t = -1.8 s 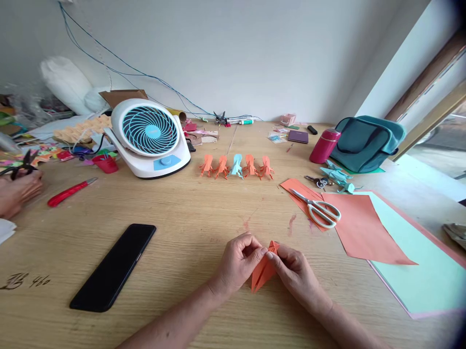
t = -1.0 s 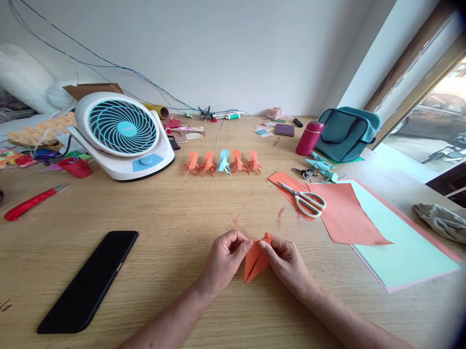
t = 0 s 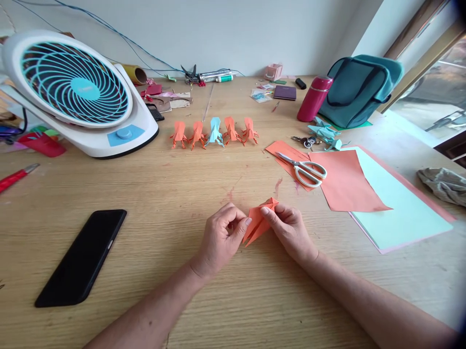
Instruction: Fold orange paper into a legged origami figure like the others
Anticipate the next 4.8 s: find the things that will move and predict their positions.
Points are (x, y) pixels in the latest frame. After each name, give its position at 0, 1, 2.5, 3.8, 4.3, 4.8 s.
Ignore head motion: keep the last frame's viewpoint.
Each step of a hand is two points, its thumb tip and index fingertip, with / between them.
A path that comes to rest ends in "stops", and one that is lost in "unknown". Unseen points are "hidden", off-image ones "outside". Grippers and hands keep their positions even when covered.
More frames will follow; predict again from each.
partly folded orange origami paper: (258, 222) (267, 228) (259, 208) (247, 213) (245, 219) (247, 224)
left hand: (248, 217)/(242, 232) (254, 230)/(248, 243) (254, 223)/(245, 236) (232, 220)/(233, 220) (235, 228)/(242, 209) (239, 222)/(245, 214)
right hand: (260, 208)/(271, 226) (261, 210)/(265, 219) (264, 204)/(264, 218) (258, 219)/(251, 204) (256, 225)/(248, 211) (255, 224)/(246, 211)

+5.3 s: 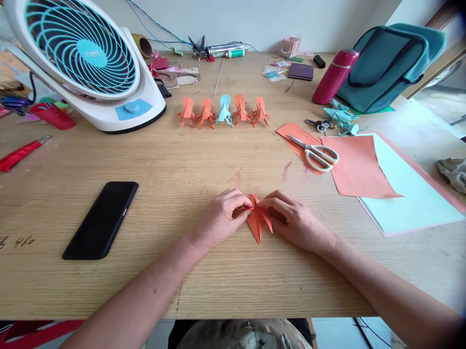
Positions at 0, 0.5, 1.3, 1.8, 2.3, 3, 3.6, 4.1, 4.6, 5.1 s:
left hand: (249, 208)/(252, 213) (252, 212)/(252, 219) (253, 215)/(258, 211) (257, 217)/(258, 215) (250, 219)/(254, 221) (251, 226)/(263, 218) (251, 225)/(262, 215) (250, 226)/(262, 218) (254, 231)/(260, 224) (251, 232)/(266, 217)
right hand: (266, 212)/(255, 209) (270, 213)/(256, 212) (268, 216)/(266, 220) (267, 214)/(266, 215) (269, 211)/(272, 215) (269, 210)/(263, 211) (269, 210)/(257, 208) (273, 213)/(265, 214) (272, 215)/(264, 216) (271, 215)/(261, 213)

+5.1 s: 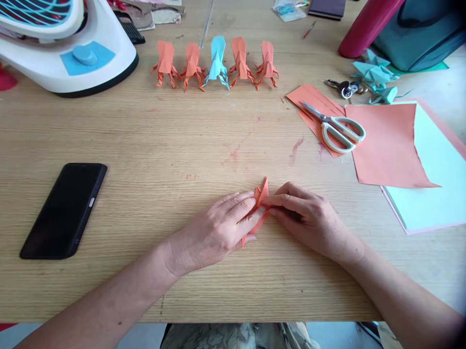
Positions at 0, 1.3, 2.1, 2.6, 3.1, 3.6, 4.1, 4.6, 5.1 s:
partly folded orange origami paper: (259, 209) (259, 208) (259, 208) (264, 213) (267, 212) (266, 211) (266, 212) (260, 218) (258, 222)
left hand: (248, 227)/(267, 211) (253, 231)/(264, 214) (258, 239)/(268, 213) (262, 238)/(266, 208) (261, 234)/(266, 206) (262, 229)/(265, 201) (260, 230)/(264, 199) (250, 225)/(268, 209) (249, 221)/(267, 211)
right hand: (274, 209)/(261, 207) (274, 203)/(256, 191) (294, 216)/(277, 208) (297, 217)/(279, 210) (291, 224)/(266, 209) (291, 226)/(268, 211) (291, 226)/(272, 215) (299, 223)/(279, 217) (292, 225)/(268, 214)

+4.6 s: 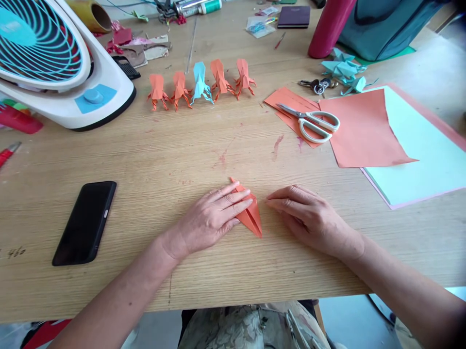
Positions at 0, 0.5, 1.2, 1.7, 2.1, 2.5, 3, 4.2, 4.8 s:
left hand: (241, 218)/(255, 201) (238, 214)/(252, 203) (233, 211)/(241, 209) (236, 210)/(235, 216) (235, 206)/(234, 201) (233, 203)/(233, 207) (223, 223)/(241, 211) (232, 234)/(243, 205) (240, 239)/(245, 204)
right hand: (283, 210)/(264, 207) (278, 213)/(254, 206) (272, 217)/(250, 210) (270, 222)/(245, 216) (268, 222)/(243, 217) (265, 222)/(243, 216) (265, 223)/(243, 215) (258, 223)/(237, 218) (259, 221)/(236, 216)

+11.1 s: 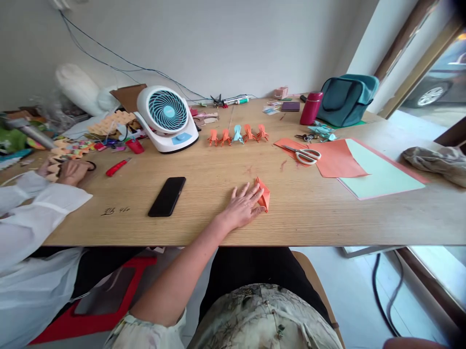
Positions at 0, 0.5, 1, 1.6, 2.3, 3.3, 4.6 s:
partly folded orange origami paper: (263, 195) (264, 194) (262, 193) (260, 191) (258, 194) (258, 193) (257, 187)
left hand: (267, 208)/(264, 189) (266, 208)/(264, 189) (266, 208)/(263, 189) (265, 206)/(261, 188) (260, 215)/(260, 191) (260, 218)/(262, 187) (252, 188)/(252, 184)

